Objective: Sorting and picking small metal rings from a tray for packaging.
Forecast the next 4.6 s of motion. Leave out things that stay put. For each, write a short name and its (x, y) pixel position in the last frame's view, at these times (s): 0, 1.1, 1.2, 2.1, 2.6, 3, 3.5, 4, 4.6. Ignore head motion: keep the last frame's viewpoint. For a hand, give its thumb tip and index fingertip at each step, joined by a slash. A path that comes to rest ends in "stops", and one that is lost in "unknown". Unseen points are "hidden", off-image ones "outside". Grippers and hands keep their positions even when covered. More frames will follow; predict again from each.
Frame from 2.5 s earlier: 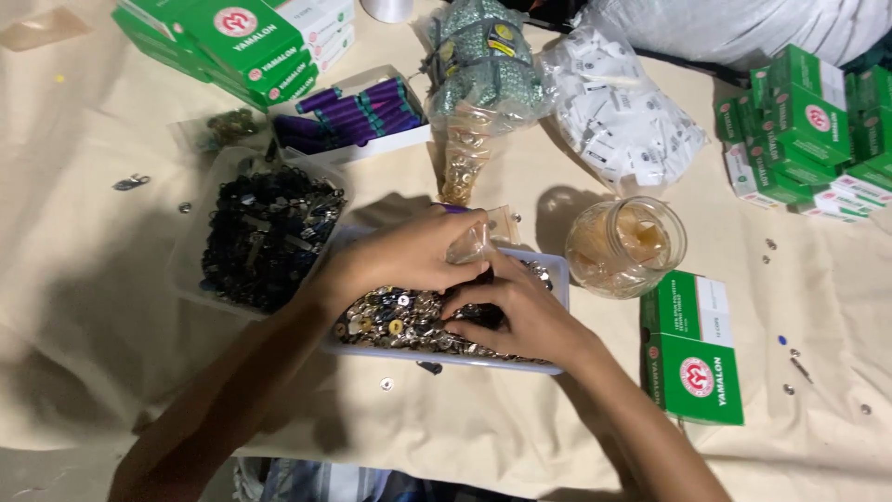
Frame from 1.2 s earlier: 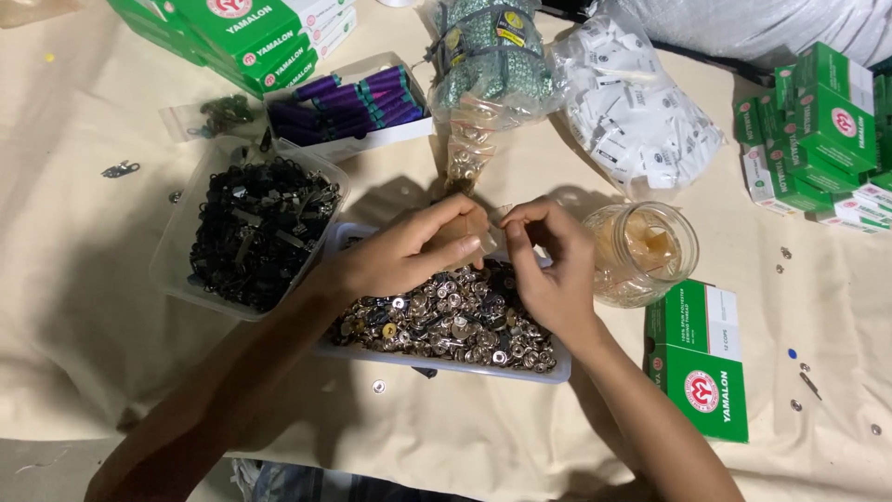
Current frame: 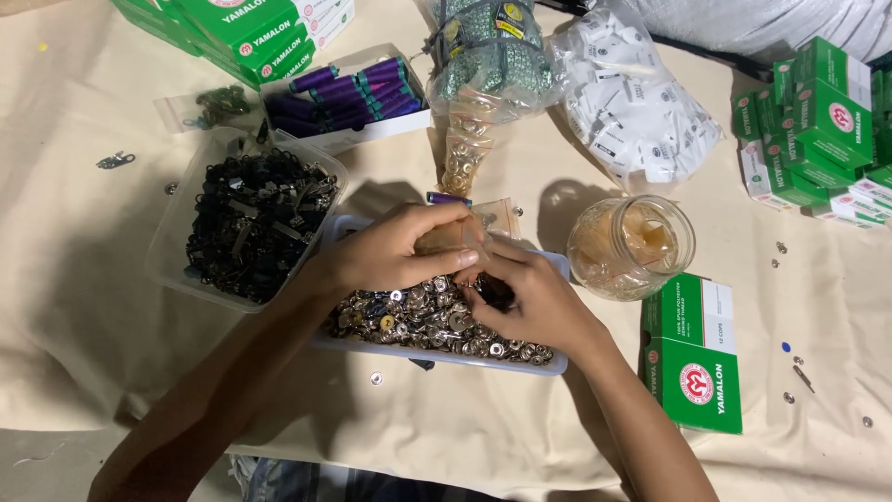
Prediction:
small clear zip bag: (454, 243) (451, 203) (452, 204) (465, 232) (452, 219) (427, 190) (422, 186) (448, 231) (449, 236)
left hand: (474, 253)/(487, 245) (438, 202)/(469, 190) (443, 204)/(473, 190) (473, 244)/(497, 215) (447, 198)/(485, 208) (406, 166)/(454, 185) (403, 158)/(435, 181) (468, 251)/(475, 220) (459, 260)/(467, 233)
right hand: (462, 291)/(454, 278) (465, 278)/(463, 269) (437, 294)/(428, 286) (502, 267)/(504, 263) (497, 255)/(496, 258) (500, 302)/(495, 293) (495, 307)/(487, 285) (472, 289)/(463, 279) (502, 293)/(492, 280)

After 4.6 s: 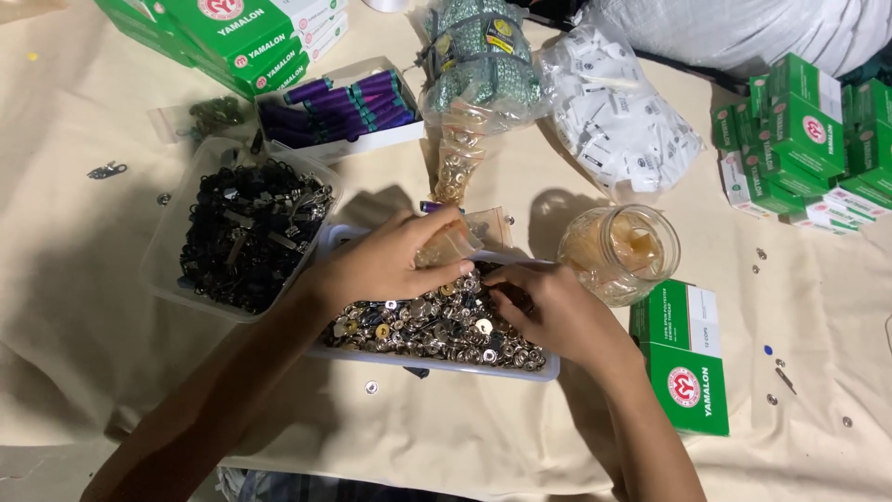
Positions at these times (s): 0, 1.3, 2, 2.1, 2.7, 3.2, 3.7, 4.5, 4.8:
small clear zip bag: (447, 245) (465, 253) (456, 233) (457, 235) (460, 238) (451, 257) (443, 244) (454, 237) (467, 226)
left hand: (457, 269)/(464, 242) (478, 269)/(493, 236) (449, 214)/(470, 225) (445, 213)/(466, 224) (461, 226)/(477, 234) (472, 279)/(479, 253) (470, 267)/(478, 242) (467, 255)/(478, 248) (468, 231)/(475, 232)
right hand: (498, 301)/(489, 289) (521, 262)/(513, 256) (513, 286)/(502, 271) (498, 283)/(493, 270) (493, 285)/(489, 272) (483, 279)/(489, 280) (510, 291)/(503, 285) (488, 300)/(473, 299) (464, 296)/(454, 293)

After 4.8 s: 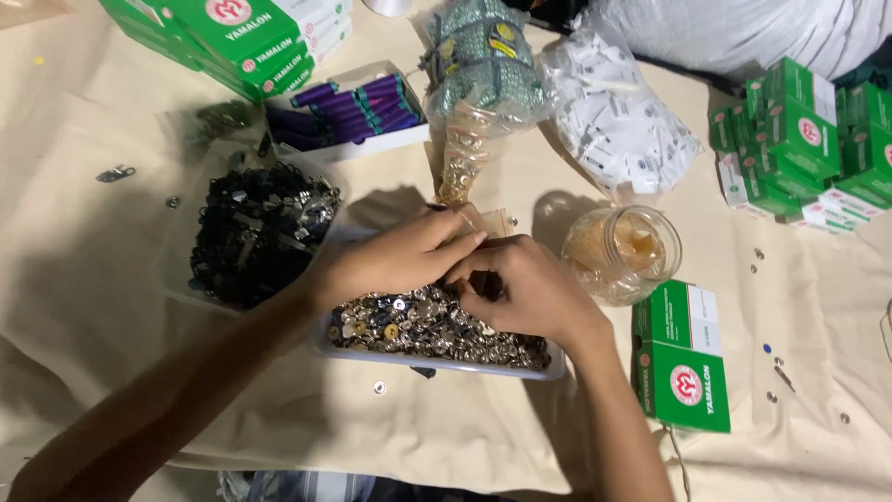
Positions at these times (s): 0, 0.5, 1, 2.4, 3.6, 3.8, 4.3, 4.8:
small clear zip bag: (467, 223) (451, 216) (439, 217) (437, 214) (425, 198) stops
left hand: (468, 228)/(475, 229) (453, 228)/(470, 203) (428, 233)/(452, 208) (442, 237)/(454, 187) (433, 213)/(429, 180) (435, 218)/(428, 181) (432, 208)/(427, 172) (435, 207)/(434, 175)
right hand: (466, 293)/(456, 290) (408, 323)/(404, 275) (413, 291)/(399, 280) (496, 227)/(496, 220) (382, 277)/(382, 261) (387, 279)/(389, 262) (363, 290)/(358, 280) (364, 287)/(380, 281)

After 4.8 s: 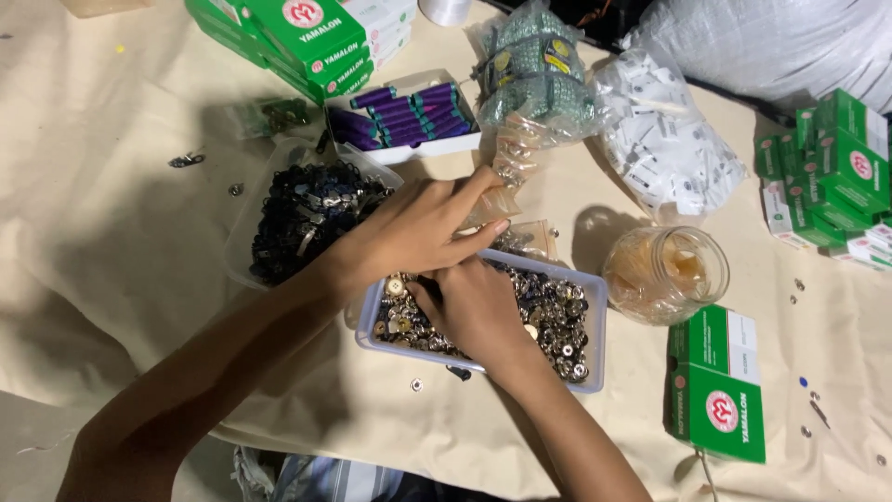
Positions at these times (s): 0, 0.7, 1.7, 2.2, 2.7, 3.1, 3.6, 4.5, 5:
small clear zip bag: (491, 206) (486, 260) (477, 293) (436, 269) (434, 252) (454, 271) (458, 273) (460, 281) (468, 293)
left hand: (501, 217)/(500, 188) (519, 274)/(513, 238) (497, 315)/(483, 284) (442, 279)/(426, 259) (444, 254)/(444, 255) (464, 272)/(467, 256) (457, 288)/(464, 255) (471, 301)/(460, 272) (475, 299)/(483, 283)
right hand: (414, 288)/(429, 284) (520, 297)/(523, 284) (534, 315)/(525, 303) (520, 338)/(521, 320) (458, 341)/(449, 326) (518, 331)/(513, 316) (482, 311)/(486, 301) (468, 315)/(466, 306) (514, 302)/(512, 292)

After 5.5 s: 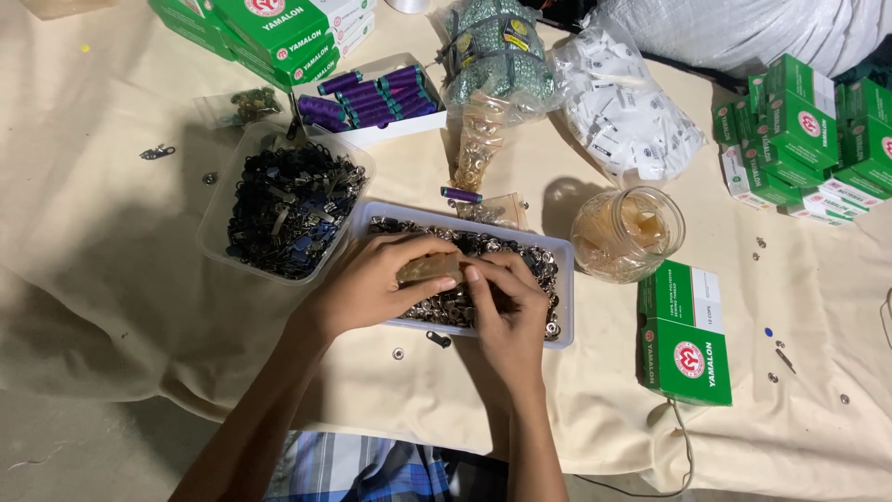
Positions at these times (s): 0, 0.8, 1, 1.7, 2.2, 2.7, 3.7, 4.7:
small clear zip bag: (431, 269) (428, 242) (403, 218) (392, 213) (375, 218) (389, 205) (388, 214) (421, 230)
left hand: (441, 282)/(458, 257) (430, 257)/(434, 224) (409, 234)/(414, 198) (409, 218)/(392, 175) (384, 220)/(374, 188) (382, 213)/(384, 184) (384, 216)/(388, 185) (411, 232)/(417, 212)
right hand: (471, 267)/(460, 259) (446, 279)/(451, 271) (449, 272)/(450, 261) (457, 281)/(458, 270) (401, 268)/(400, 251) (459, 270)/(452, 260) (375, 302)/(397, 243) (495, 291)/(483, 265)

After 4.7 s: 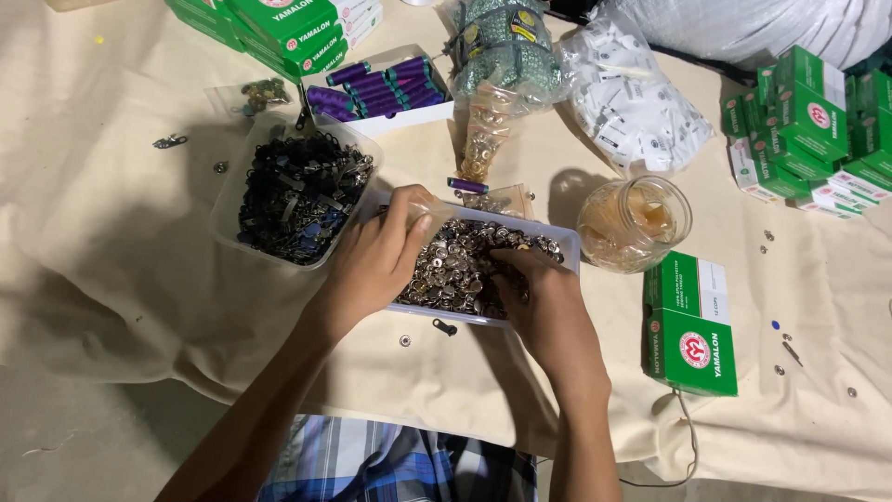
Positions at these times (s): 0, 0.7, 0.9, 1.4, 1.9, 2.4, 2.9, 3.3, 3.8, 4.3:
small clear zip bag: (429, 218) (439, 228) (430, 220) (414, 206) (415, 207) (416, 208) (412, 206) (430, 227) (421, 256) (421, 255)
small metal ring: hidden hidden hidden hidden hidden hidden hidden (470, 241) (458, 258) (456, 257)
left hand: (420, 219)/(425, 200) (438, 238)/(433, 226) (430, 228)/(426, 213) (408, 206)/(409, 200) (414, 206)/(411, 201) (415, 206)/(408, 198) (413, 206)/(407, 196) (433, 243)/(437, 204) (446, 273)/(456, 254) (439, 263)/(453, 250)
right hand: (502, 278)/(490, 253) (439, 289)/(466, 263) (467, 274)/(478, 253) (471, 280)/(465, 275) (436, 274)/(424, 271) (419, 275)/(417, 272) (426, 272)/(420, 269) (473, 253)/(474, 241) (460, 268)/(462, 250) (457, 266)/(460, 247)

